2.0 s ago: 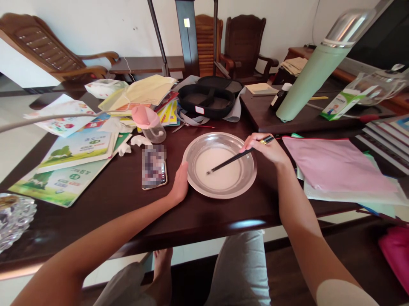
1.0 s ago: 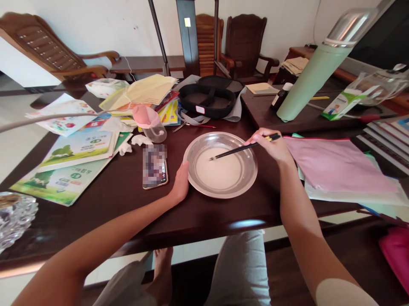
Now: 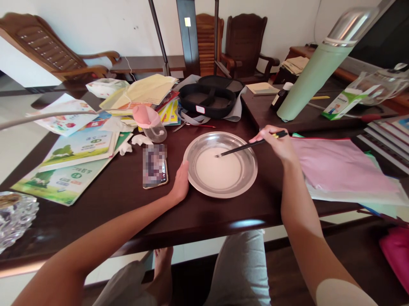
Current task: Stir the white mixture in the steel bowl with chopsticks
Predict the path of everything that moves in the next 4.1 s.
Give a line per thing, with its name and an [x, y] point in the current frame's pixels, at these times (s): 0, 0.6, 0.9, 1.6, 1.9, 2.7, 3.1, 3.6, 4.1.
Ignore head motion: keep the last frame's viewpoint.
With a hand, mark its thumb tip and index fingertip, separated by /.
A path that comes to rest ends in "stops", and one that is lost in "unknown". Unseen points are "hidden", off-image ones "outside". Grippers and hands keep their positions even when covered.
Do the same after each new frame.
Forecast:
pair of black chopsticks: [251, 144] [255, 151] [245, 146] [252, 152] [253, 146] [242, 150] stops
right hand: [257, 132]/[258, 142] [259, 132]/[259, 145] [253, 134]/[253, 144] [258, 133]/[258, 145] [258, 131]/[259, 143] [250, 138]/[250, 146] stops

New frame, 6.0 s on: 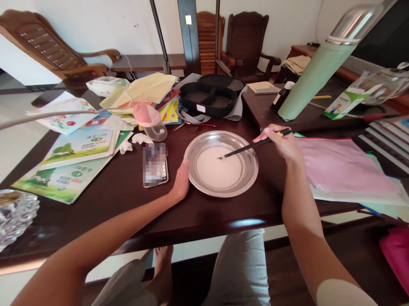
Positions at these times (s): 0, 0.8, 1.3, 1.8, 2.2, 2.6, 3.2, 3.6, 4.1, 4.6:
pair of black chopsticks: [255, 144] [239, 153] [242, 149] [242, 148] [238, 153] [247, 156] [244, 147] [242, 154] stops
right hand: [261, 129]/[261, 140] [246, 142]/[247, 149] [251, 138]/[251, 145] [250, 137]/[251, 144] [247, 142]/[247, 148] [254, 139]/[254, 148] [251, 136]/[252, 144] [250, 140]/[251, 148] stops

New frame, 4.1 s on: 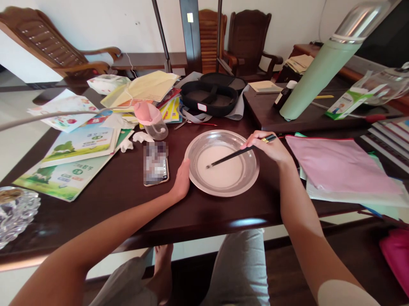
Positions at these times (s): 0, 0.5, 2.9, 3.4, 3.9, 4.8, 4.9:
pair of black chopsticks: [242, 151] [242, 151] [252, 144] [255, 146] [260, 145] [259, 147] [258, 152]
right hand: [252, 140]/[252, 146] [251, 139]/[251, 146] [260, 130]/[260, 141] [262, 131]/[262, 142] [266, 127]/[265, 141] [265, 129]/[265, 141] [263, 132]/[263, 144]

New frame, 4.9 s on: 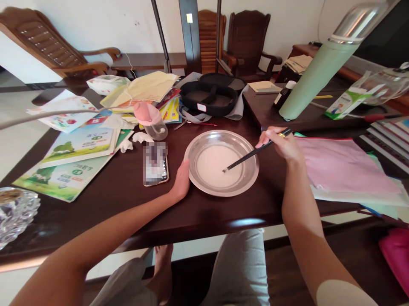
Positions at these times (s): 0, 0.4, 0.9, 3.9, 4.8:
pair of black chopsticks: [257, 151] [257, 149] [255, 152] [246, 147] [248, 146]

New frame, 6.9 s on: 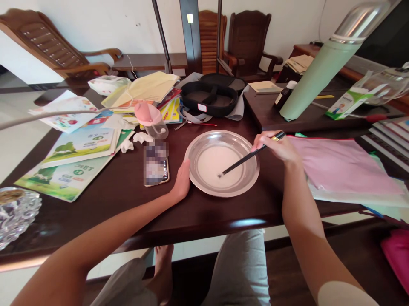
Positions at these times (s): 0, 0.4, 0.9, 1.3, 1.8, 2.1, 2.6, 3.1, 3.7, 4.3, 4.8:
pair of black chopsticks: [251, 155] [254, 154] [249, 154] [255, 154] [255, 155] [257, 147] [256, 147] [258, 153] [252, 159] [253, 152] [262, 153]
right hand: [257, 137]/[258, 148] [261, 136]/[261, 148] [255, 138]/[256, 149] [261, 135]/[261, 148] [261, 136]/[261, 147] [264, 130]/[263, 141] [265, 127]/[263, 142] [271, 131]/[267, 147] [263, 139]/[261, 152] [265, 138]/[262, 149] [272, 135]/[267, 149]

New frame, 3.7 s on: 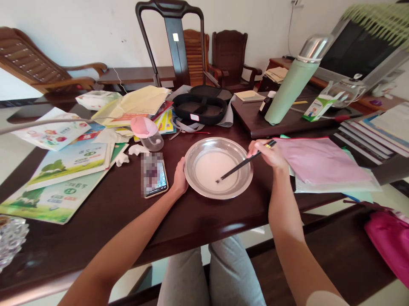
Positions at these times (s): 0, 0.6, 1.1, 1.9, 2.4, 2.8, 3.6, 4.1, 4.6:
pair of black chopsticks: [246, 162] [246, 155] [254, 155] [248, 153] [251, 158] [247, 155] [243, 159] [244, 157] [250, 156]
right hand: [253, 143]/[253, 155] [255, 142]/[253, 152] [260, 139]/[258, 152] [255, 140]/[254, 151] [259, 141]/[257, 153] [255, 142]/[253, 152] [251, 147]/[250, 156] [252, 146]/[251, 155] [259, 142]/[257, 153]

